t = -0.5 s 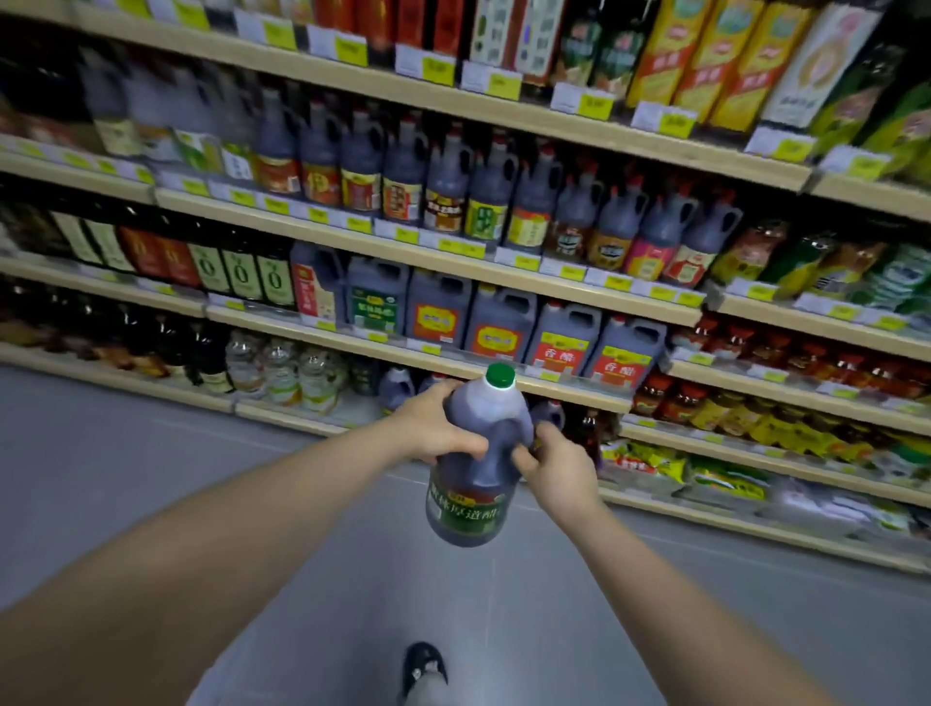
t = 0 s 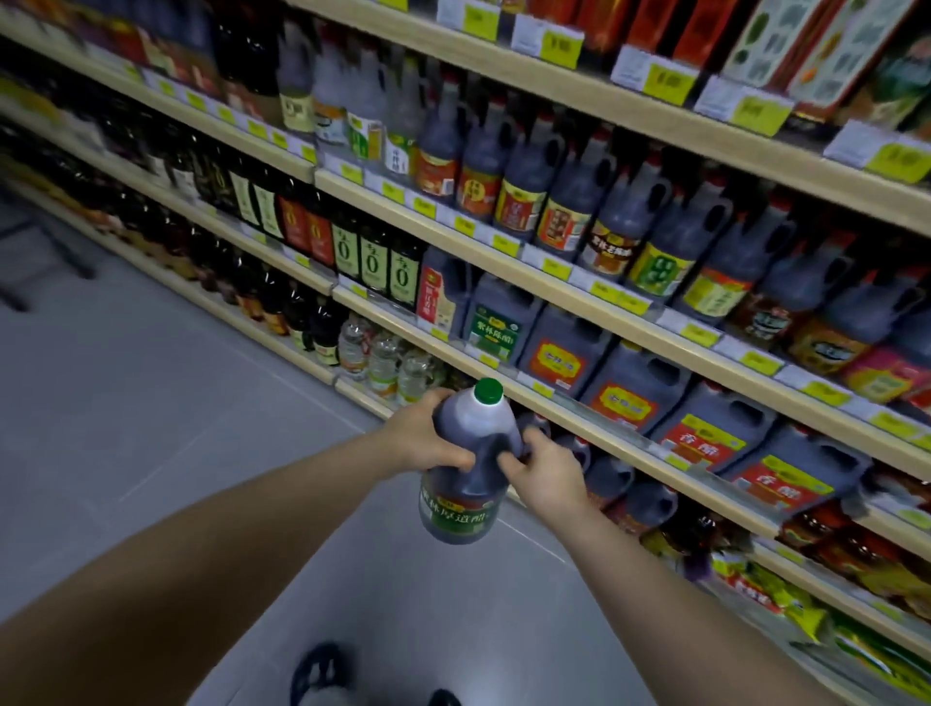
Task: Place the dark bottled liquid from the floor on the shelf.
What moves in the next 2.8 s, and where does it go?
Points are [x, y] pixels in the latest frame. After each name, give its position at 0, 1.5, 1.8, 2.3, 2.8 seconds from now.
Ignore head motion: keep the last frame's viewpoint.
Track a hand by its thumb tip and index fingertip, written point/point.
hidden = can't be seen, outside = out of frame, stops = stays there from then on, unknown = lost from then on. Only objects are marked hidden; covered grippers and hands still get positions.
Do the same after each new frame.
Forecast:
dark vinegar jug with green cap and green label: [470, 466] [442, 392] [447, 398] [453, 398] [456, 398]
left hand: [474, 461]/[458, 394] [435, 407]/[439, 371] [441, 411]/[444, 380] [452, 396]/[450, 371] [450, 424]/[435, 397]
right hand: [502, 454]/[523, 462] [454, 405]/[458, 402] [457, 409]/[461, 409] [464, 420]/[469, 424] [469, 433]/[499, 439]

